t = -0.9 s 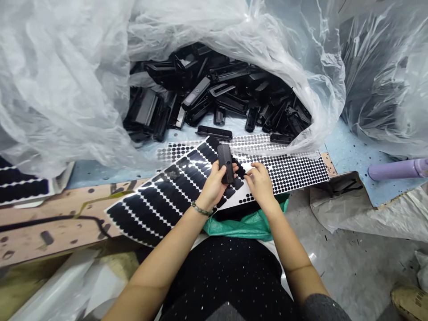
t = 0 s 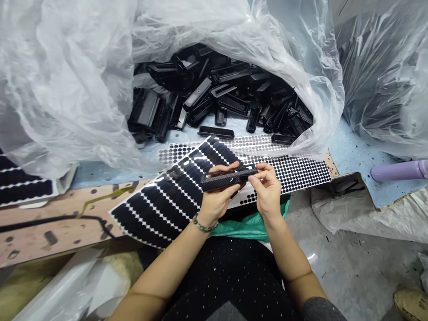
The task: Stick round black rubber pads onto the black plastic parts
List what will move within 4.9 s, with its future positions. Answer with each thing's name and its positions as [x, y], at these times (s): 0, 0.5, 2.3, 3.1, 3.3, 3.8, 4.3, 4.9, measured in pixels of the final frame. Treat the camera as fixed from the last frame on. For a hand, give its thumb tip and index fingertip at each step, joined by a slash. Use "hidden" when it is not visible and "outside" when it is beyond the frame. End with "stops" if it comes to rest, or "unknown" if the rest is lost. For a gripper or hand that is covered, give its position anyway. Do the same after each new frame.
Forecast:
black plastic part: [217, 133] [217, 133] [217, 158] [230, 179] [230, 180] [232, 178] [238, 169] [241, 177]
left hand: [241, 184]/[227, 172] [238, 185]/[223, 174] [221, 157]/[221, 153] [229, 181]/[230, 177] [228, 182]/[228, 177] [231, 181]/[230, 177] [239, 167]/[238, 167] [242, 177]/[242, 173]
right hand: [249, 174]/[251, 180] [241, 177]/[254, 157] [259, 177]/[256, 177] [243, 177]/[246, 177] [233, 182]/[236, 183] [240, 176]/[248, 176] [250, 169]/[253, 171] [251, 166]/[254, 172]

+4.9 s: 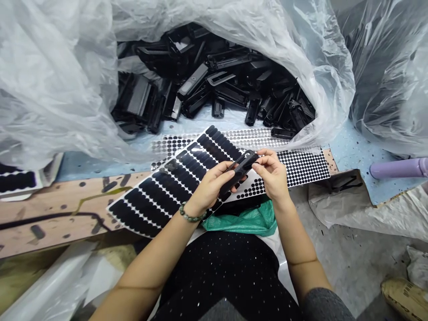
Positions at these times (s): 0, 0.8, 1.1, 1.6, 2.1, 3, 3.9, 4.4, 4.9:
black plastic part: [239, 172] [241, 175] [247, 204] hidden hidden hidden hidden hidden hidden
black plastic part: [218, 107] [218, 107] [218, 107] [215, 103] [234, 149] [227, 149] [222, 166] [217, 168] [239, 172]
left hand: [240, 172]/[240, 167] [246, 181]/[243, 172] [228, 131]/[231, 125] [219, 115]/[216, 103] [241, 163]/[233, 156] [228, 151]/[228, 148] [240, 172]/[224, 158] [237, 170]/[220, 158] [238, 179]/[239, 164]
right hand: [250, 161]/[252, 166] [250, 165]/[253, 147] [249, 184]/[243, 175] [259, 171]/[256, 170] [253, 162]/[255, 163] [244, 162]/[244, 161] [243, 163]/[246, 170] [240, 168]/[260, 146] [254, 168]/[254, 154]

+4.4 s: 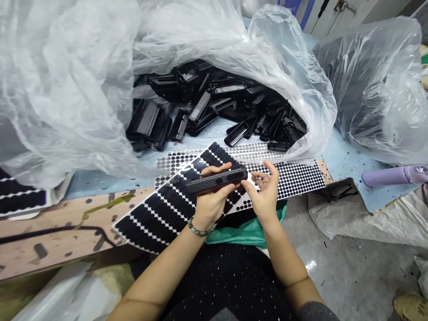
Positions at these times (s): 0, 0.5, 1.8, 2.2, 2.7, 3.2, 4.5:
black plastic part: [217, 181] [239, 185] hidden hidden hidden hidden hidden
black plastic part: hidden hidden [191, 123] [218, 164] [228, 168] [227, 165] [237, 182]
left hand: [236, 183]/[220, 172] [237, 190]/[238, 176] [185, 126]/[185, 133] [211, 163]/[213, 167] [228, 177]/[227, 167] [229, 169]/[229, 164] [236, 186]/[238, 178]
right hand: [239, 181]/[256, 160] [251, 181]/[251, 167] [257, 177]/[257, 178] [239, 171]/[241, 173] [233, 173]/[233, 177] [243, 171]/[245, 167] [249, 173]/[253, 164]

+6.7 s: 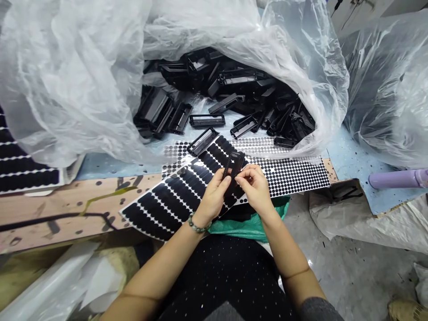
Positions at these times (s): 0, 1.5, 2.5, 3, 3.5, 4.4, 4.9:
black plastic part: [203, 142] [203, 142] [189, 127] [233, 168] [236, 169] [151, 143] [160, 151]
left hand: [231, 176]/[234, 172] [243, 176]/[242, 169] [195, 135]/[190, 137] [231, 167]/[232, 166] [236, 173]/[237, 170] [166, 159]/[183, 156] unknown
right hand: [234, 177]/[237, 180] [250, 165]/[254, 156] [266, 177]/[263, 176] [261, 174]/[265, 174] [240, 173]/[241, 176] unknown

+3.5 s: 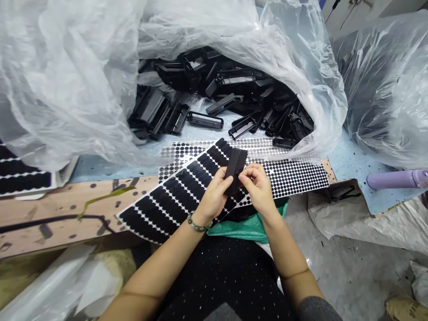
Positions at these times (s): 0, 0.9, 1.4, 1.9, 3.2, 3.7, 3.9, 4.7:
black plastic part: [234, 171] [139, 146] [150, 155] [161, 164] [216, 178] [217, 179] [219, 178] hidden
left hand: [235, 175]/[236, 171] [162, 161]/[181, 157] unknown

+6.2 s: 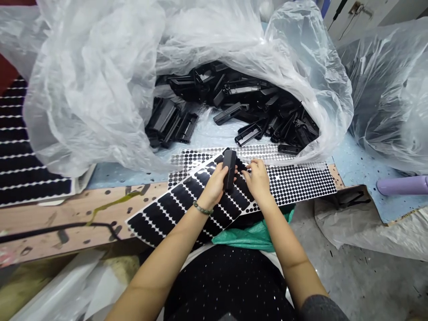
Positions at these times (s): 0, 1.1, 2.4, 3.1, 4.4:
black plastic part: [229, 169] [231, 185] hidden hidden hidden
black plastic part: [187, 127] [187, 127] hidden [234, 175] [236, 179]
left hand: [229, 163]/[231, 163] [239, 192]/[227, 176] unknown
right hand: [244, 171]/[244, 170] [249, 180]/[253, 185] [264, 174]/[263, 174] [238, 178]/[239, 181] [247, 169]/[251, 174]

